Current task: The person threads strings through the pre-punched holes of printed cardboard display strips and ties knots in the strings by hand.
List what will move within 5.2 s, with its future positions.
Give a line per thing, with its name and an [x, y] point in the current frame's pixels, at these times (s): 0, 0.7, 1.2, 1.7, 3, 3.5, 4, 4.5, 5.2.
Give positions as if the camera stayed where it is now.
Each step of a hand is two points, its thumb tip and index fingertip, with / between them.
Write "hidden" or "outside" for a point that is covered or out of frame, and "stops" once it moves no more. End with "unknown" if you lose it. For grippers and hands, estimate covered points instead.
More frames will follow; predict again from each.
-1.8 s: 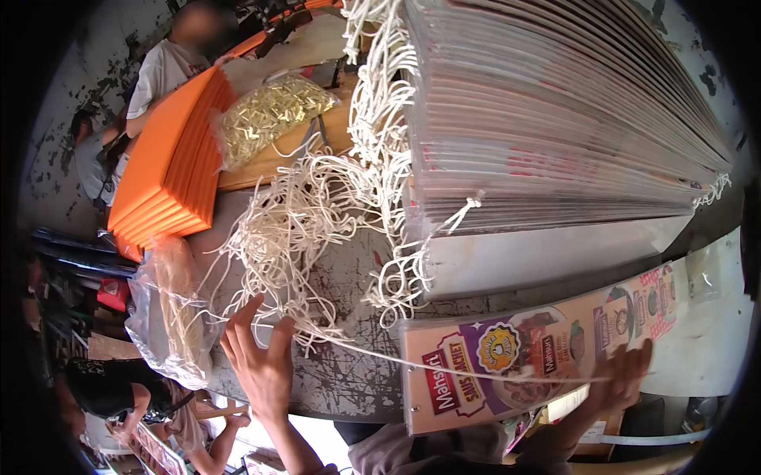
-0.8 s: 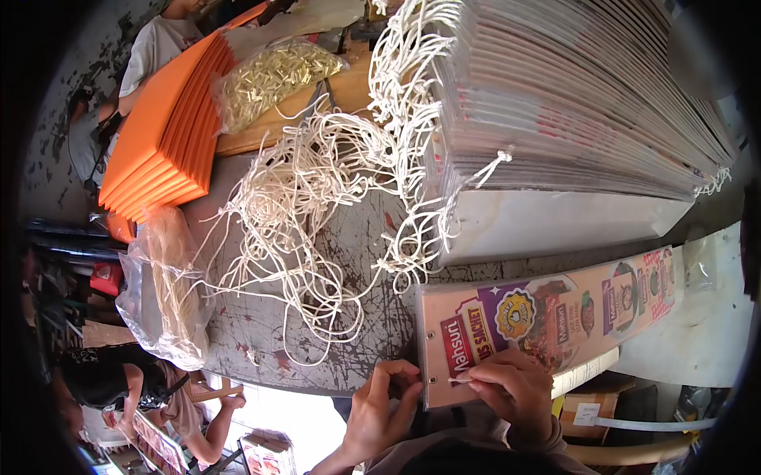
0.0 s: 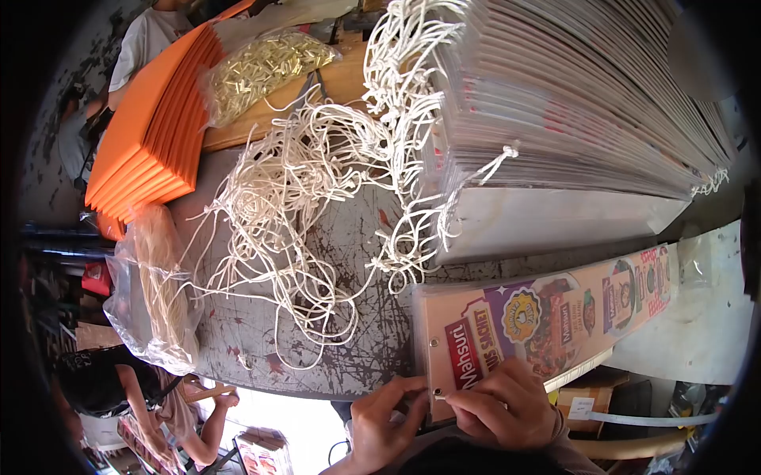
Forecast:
printed Mahsuri cardboard display strip: [564, 323] [548, 300] [539, 326] [552, 329] [559, 325] [552, 329] [560, 334] stops
white string: [447, 398] [428, 363] [500, 392] [472, 407] [404, 361] [397, 354] [350, 376] [356, 410] [410, 404]
left hand: [416, 399]/[416, 387] [345, 380]/[347, 371] [324, 386]/[329, 384] [383, 364]/[387, 360] [405, 360]/[399, 346] [311, 354]/[319, 349] [227, 423]/[210, 387] [269, 467]/[245, 433] outside/[327, 417]
right hand: [461, 399]/[453, 394] [485, 397]/[487, 381] [672, 325]/[659, 332] [671, 313]/[662, 323] [423, 366]/[437, 355] [421, 389]/[440, 342] [449, 365]/[472, 309] [434, 375]/[444, 352] [400, 443]/[394, 436]

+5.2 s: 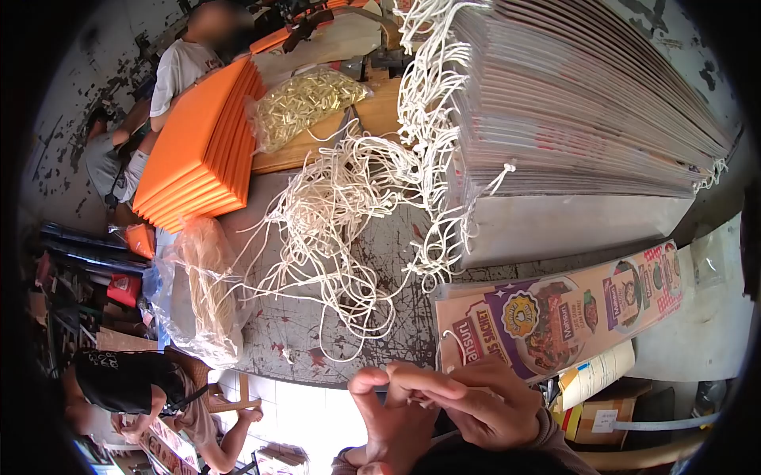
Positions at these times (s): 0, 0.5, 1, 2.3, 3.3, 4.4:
white string: [442, 356] [444, 366] [445, 383] [433, 381] [429, 369] [409, 365]
left hand: [369, 474]/[376, 367] outside/[417, 372] [344, 465]/[434, 413] [424, 385]/[427, 375] [405, 371]/[397, 367] [379, 378]/[370, 372]
right hand: [432, 405]/[430, 384] [435, 409]/[445, 403] [456, 415]/[467, 411] [436, 393]/[438, 371] [446, 370]/[446, 360] [461, 353]/[465, 345]

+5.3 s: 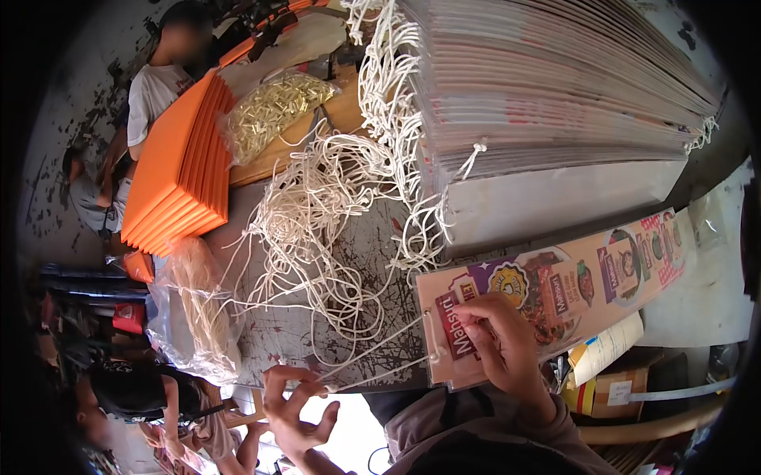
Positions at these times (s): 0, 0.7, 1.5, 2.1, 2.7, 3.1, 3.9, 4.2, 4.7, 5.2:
printed Mahsuri cardboard display strip: [559, 289] [557, 286] [557, 290] [558, 288] [559, 293] [566, 270] [571, 210] stops
white string: [371, 351] [373, 362] [369, 360] [366, 361] [427, 410] [413, 361] [469, 242] stops
white string: hidden hidden hidden hidden hidden hidden hidden hidden [410, 339] [644, 376]
left hand: [341, 401]/[322, 391] [322, 387]/[335, 370] [344, 366]/[318, 370] [295, 373]/[295, 361] [410, 380]/[431, 364] [422, 324]/[421, 318] [374, 347]/[361, 326] [395, 310]/[396, 298] [467, 395]/[466, 393] [343, 334]/[339, 330]
right hand: [471, 324]/[464, 311] [453, 364]/[431, 357] [451, 348]/[442, 309] [462, 349]/[456, 322] [551, 364]/[571, 313] [603, 315]/[612, 285] [621, 223]/[625, 201] [514, 338]/[520, 313] [471, 405]/[467, 397] unknown

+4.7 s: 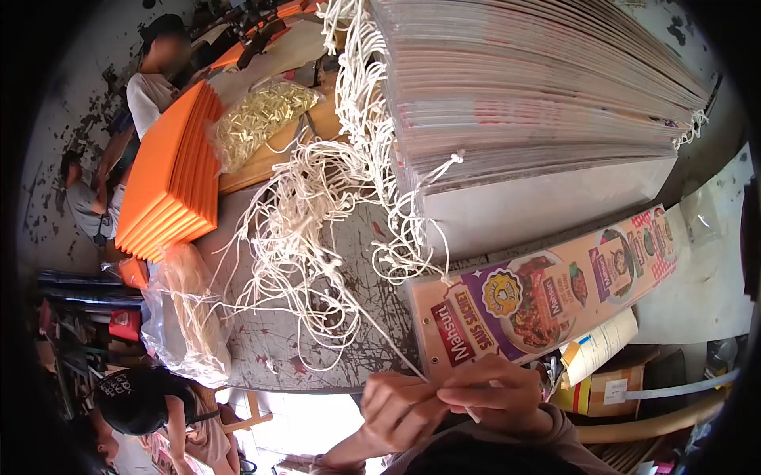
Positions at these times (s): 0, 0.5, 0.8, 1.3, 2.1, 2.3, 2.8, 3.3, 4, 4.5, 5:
white string: [386, 338] [634, 375] [514, 340] [467, 352] [458, 359] [458, 361] [477, 354] [476, 355] [476, 355] [451, 365] [443, 366]
left hand: [446, 395]/[443, 392] [325, 335]/[321, 331] [417, 382]/[414, 372] [421, 376]/[417, 365] [419, 379]/[418, 358] [429, 381]/[424, 360] [428, 388]/[418, 360] [429, 390]/[420, 359] [418, 376]/[420, 357] [427, 375]/[427, 361] [433, 378]/[431, 365]
right hand: [449, 405]/[442, 396] [712, 354]/[724, 351] [524, 341]/[523, 333] [476, 352]/[476, 345] [471, 357]/[471, 350] [472, 358]/[471, 355] [488, 352]/[491, 345] [487, 351]/[490, 345] [487, 351]/[489, 347] [474, 372]/[460, 358] [458, 377]/[450, 358]

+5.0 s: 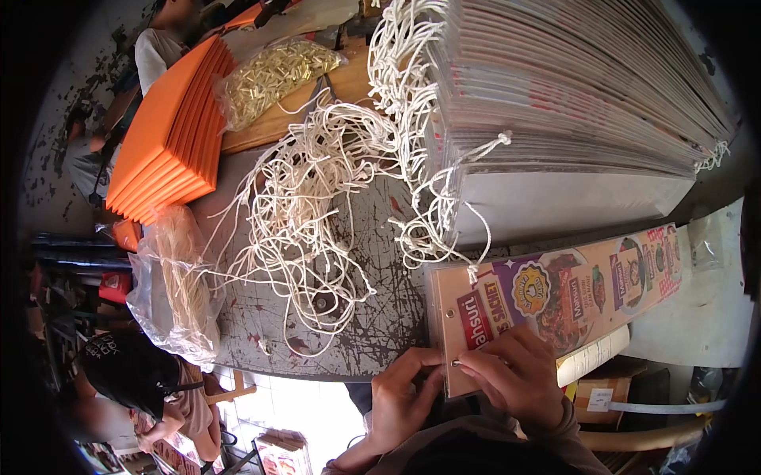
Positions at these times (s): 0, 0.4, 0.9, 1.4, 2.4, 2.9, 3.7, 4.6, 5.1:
printed Mahsuri cardboard display strip: [574, 297] [575, 297] [577, 304] [595, 307] [591, 302] [589, 304] [569, 298] stops
white string: [459, 363] [476, 369] [553, 350] [490, 333] [481, 341] [488, 409] [374, 339] [433, 376] [456, 366]
left hand: [443, 373]/[443, 360] [403, 362]/[411, 355] [424, 321]/[435, 318] [463, 358]/[453, 305] [444, 357]/[465, 331] [453, 349]/[464, 331] [306, 355]/[303, 352] [431, 361]/[415, 334] [387, 467]/[457, 381]
right hand: [472, 376]/[469, 356] [510, 389]/[522, 377] [696, 271]/[689, 288] [525, 336]/[524, 317] [498, 348]/[506, 338] [481, 349]/[509, 338] [478, 354]/[498, 298] [435, 409]/[435, 408] [444, 413]/[454, 404]

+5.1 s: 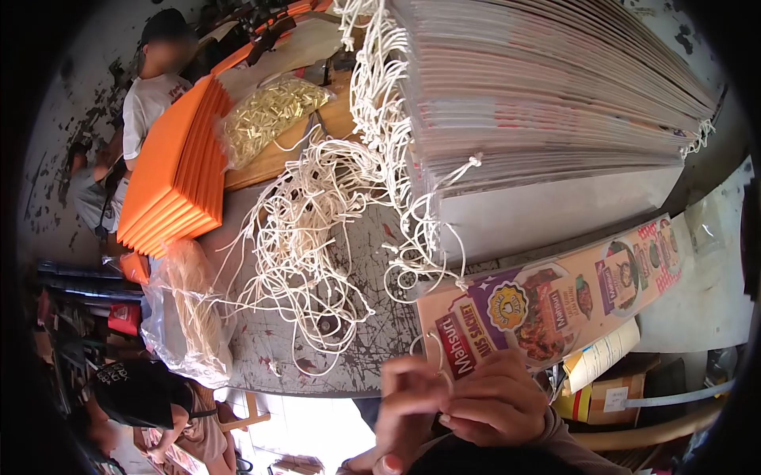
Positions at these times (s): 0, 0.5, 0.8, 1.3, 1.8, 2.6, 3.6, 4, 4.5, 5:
printed Mahsuri cardboard display strip: [559, 305] [559, 305] [559, 305] [559, 305] [559, 305] [559, 305] [559, 305] [564, 303] [567, 313] [565, 235]
white string: [445, 370] [408, 362] [434, 369] [434, 350] [430, 361] [410, 353] [403, 377] [376, 358] [403, 372] [438, 307]
left hand: [384, 464]/[445, 384] [384, 386]/[412, 381] [429, 385]/[428, 363] [428, 369]/[438, 354] [424, 355]/[408, 344] [384, 349]/[373, 352] [380, 392]/[371, 384] [322, 374]/[310, 365] [481, 333]/[470, 286] [406, 273]/[397, 258]
right hand: [439, 416]/[446, 406] [429, 412]/[432, 404] [442, 370]/[444, 362] [440, 362]/[445, 343] [437, 372]/[439, 359] [436, 358]/[432, 354] [440, 369]/[431, 381] [463, 392]/[467, 369] [530, 380]/[540, 337] [563, 235]/[574, 222]

